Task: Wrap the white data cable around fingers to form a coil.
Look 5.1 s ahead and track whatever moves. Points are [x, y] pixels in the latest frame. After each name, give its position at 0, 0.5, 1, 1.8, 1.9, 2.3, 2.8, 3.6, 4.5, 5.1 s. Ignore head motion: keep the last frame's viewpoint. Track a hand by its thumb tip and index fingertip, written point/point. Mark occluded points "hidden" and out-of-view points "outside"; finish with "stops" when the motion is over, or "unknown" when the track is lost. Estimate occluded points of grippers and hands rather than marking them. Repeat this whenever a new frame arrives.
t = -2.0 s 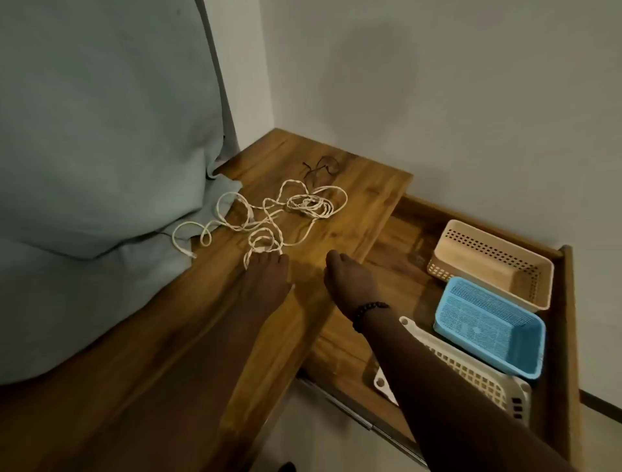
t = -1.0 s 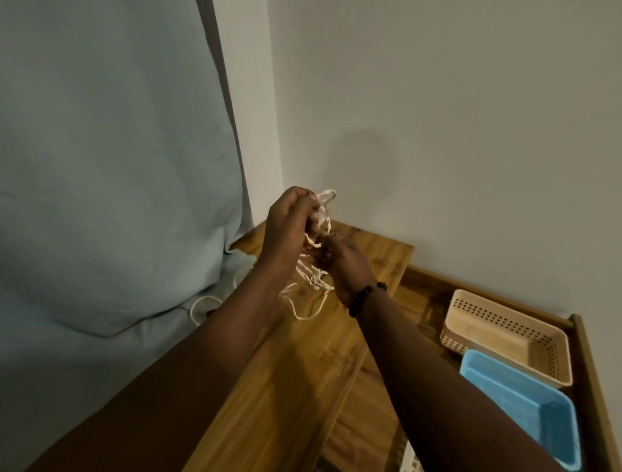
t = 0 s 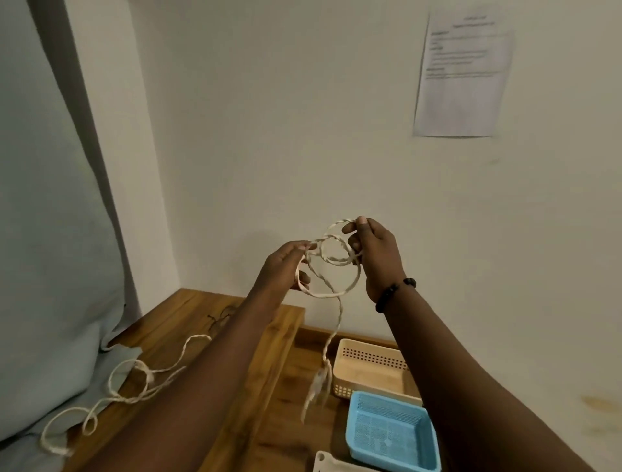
white data cable: [328, 265] [363, 280] [356, 257] [331, 303] [335, 299] [396, 320] [390, 330] [402, 349] [377, 246] [361, 212]
left hand: [299, 247]/[314, 248] [358, 280]/[360, 255] [344, 248]/[338, 237] [320, 292]/[325, 293] [322, 277]/[329, 282] [361, 230]/[369, 250] [376, 244]/[392, 254] [368, 252]/[379, 263] [329, 220]/[335, 221] [404, 185]/[430, 193]
right hand: [364, 219]/[344, 234] [380, 214]/[357, 248] [378, 234]/[365, 223] [407, 232]/[393, 220] [394, 233]/[376, 228] [368, 242]/[364, 233] [378, 242]/[380, 250] [383, 334]/[377, 336] [402, 259]/[372, 282] [353, 291]/[339, 322]

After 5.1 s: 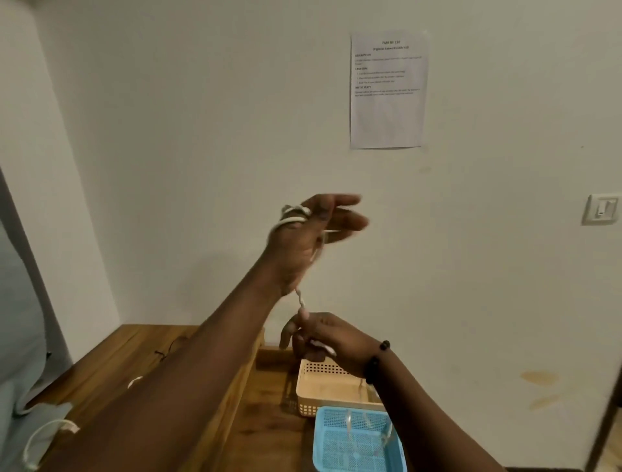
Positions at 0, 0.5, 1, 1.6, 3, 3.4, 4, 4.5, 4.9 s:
white data cable: [296, 229] [307, 296] [308, 243] [313, 291] [317, 286] [345, 282] [310, 237] [294, 277] [281, 264]
left hand: [332, 199]/[358, 206] [334, 305]/[312, 338] [326, 218]/[330, 197] [334, 283]/[325, 319] [318, 274]/[315, 290] [374, 280]/[362, 308] [334, 223]/[333, 200] [318, 268]/[317, 284] [312, 261]/[311, 259]
right hand: [297, 310]/[287, 343] [351, 253]/[354, 266] [320, 290]/[308, 327] [332, 268]/[324, 281] [354, 248]/[342, 235] [342, 267]/[353, 235] [318, 288]/[305, 302] [350, 240]/[324, 237] [337, 265]/[343, 276]

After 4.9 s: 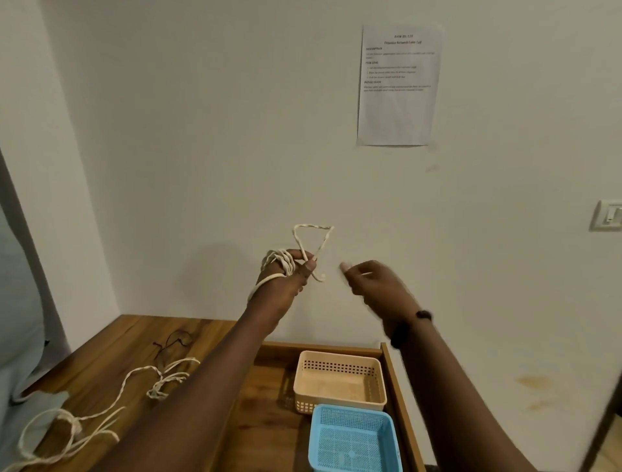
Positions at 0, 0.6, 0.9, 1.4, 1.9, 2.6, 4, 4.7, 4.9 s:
white data cable: [284, 261] [309, 261] [338, 261] [364, 289] [310, 253] [292, 269] [331, 271] [348, 292] [345, 292]
left hand: [315, 260]/[314, 257] [329, 253]/[327, 280] [347, 257]/[329, 284] [389, 285]/[412, 315] [302, 236]/[311, 255] [320, 262]/[325, 276] [333, 251]/[343, 292] [350, 246]/[379, 265] [340, 258]/[371, 268]
right hand: [341, 264]/[346, 276] [341, 274]/[323, 250] [347, 264]/[334, 271] [349, 276]/[342, 271] [378, 265]/[355, 259] [318, 299]/[306, 305] [349, 248]/[318, 283] [359, 257]/[338, 270] [352, 265]/[338, 277]

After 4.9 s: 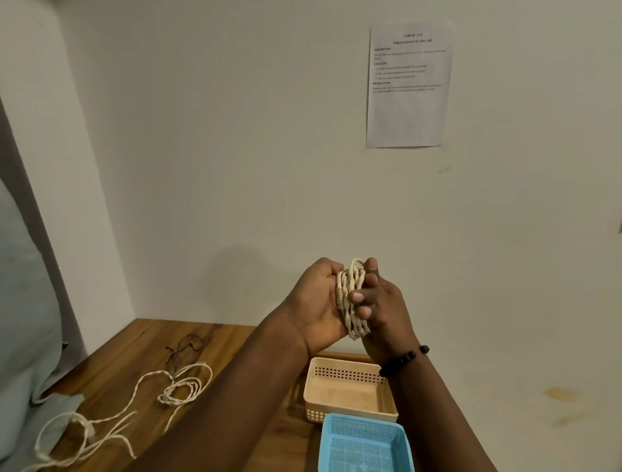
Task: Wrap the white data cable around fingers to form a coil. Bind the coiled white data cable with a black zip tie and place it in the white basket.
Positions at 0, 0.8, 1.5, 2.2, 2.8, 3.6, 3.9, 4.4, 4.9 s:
white data cable: [352, 300] [351, 296] [325, 310] [249, 383] [181, 381] [144, 364] [138, 367] [135, 365] [138, 334]
black zip tie: [180, 349] [180, 349] [180, 349] [180, 349] [180, 349] [166, 344] [170, 349] [173, 349] [179, 291]
left hand: [346, 265]/[378, 276] [347, 264]/[345, 271] [326, 263]/[330, 284] [247, 355]/[259, 372] [170, 360]/[177, 373] [129, 348]/[130, 357] [125, 352]/[128, 360] [121, 351]/[123, 359] [125, 319]/[120, 324]
right hand: [360, 272]/[345, 284] [366, 252]/[347, 258] [333, 298]/[329, 261] [257, 371]/[253, 365] [215, 354]/[212, 355] [175, 348]/[164, 345] [171, 359]/[170, 352] [178, 351]/[169, 342] [179, 297]/[176, 297]

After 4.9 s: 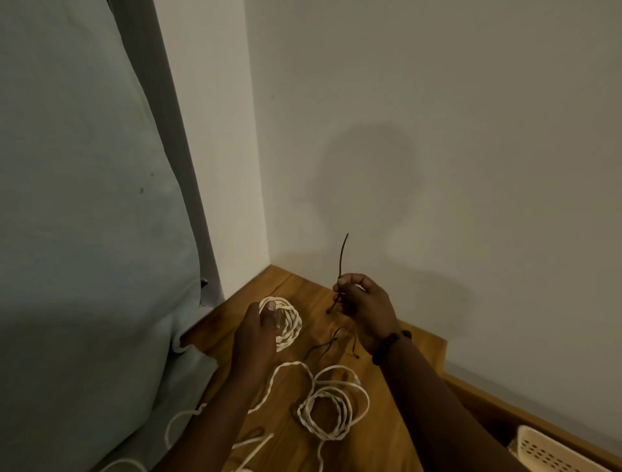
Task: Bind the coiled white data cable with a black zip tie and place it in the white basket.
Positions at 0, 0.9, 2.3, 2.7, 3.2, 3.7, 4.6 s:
white data cable: [282, 323] [462, 361] outside outside outside outside outside
black zip tie: [340, 272] [477, 351] outside outside outside outside outside
left hand: [269, 301]/[261, 300] [463, 341]/[448, 329] outside outside outside outside outside
right hand: [341, 286]/[338, 284] [464, 387]/[493, 454] outside outside outside outside outside

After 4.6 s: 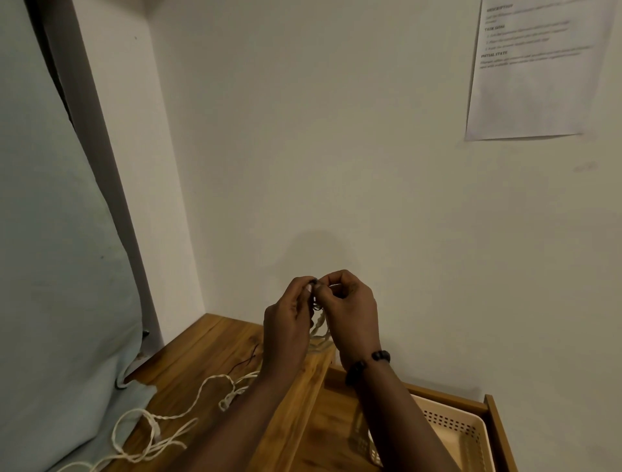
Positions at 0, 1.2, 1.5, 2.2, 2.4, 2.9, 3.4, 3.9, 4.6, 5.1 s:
white data cable: [319, 324] [319, 335] [341, 344] [341, 341] [345, 341] [347, 338] [329, 327] [330, 322] [335, 337] [346, 334]
black zip tie: [315, 289] [330, 290] [348, 300] [348, 308] [350, 310] [355, 324] [322, 300] [319, 303] [335, 317] [349, 314]
left hand: [310, 289]/[315, 280] [318, 296]/[324, 297] [343, 305]/[348, 304] [352, 324]/[344, 305] [354, 323]/[349, 306] [360, 332]/[354, 298] [323, 299]/[325, 303] [323, 302]/[325, 304] [338, 319]/[338, 307] [349, 321]/[351, 305]
right hand: [320, 283]/[319, 284] [350, 277]/[346, 274] [361, 274]/[362, 266] [362, 274]/[363, 273] [360, 274]/[361, 269] [343, 290]/[340, 290] [348, 296]/[344, 296] [328, 322]/[328, 314] [349, 329]/[347, 326] [359, 317]/[381, 298]

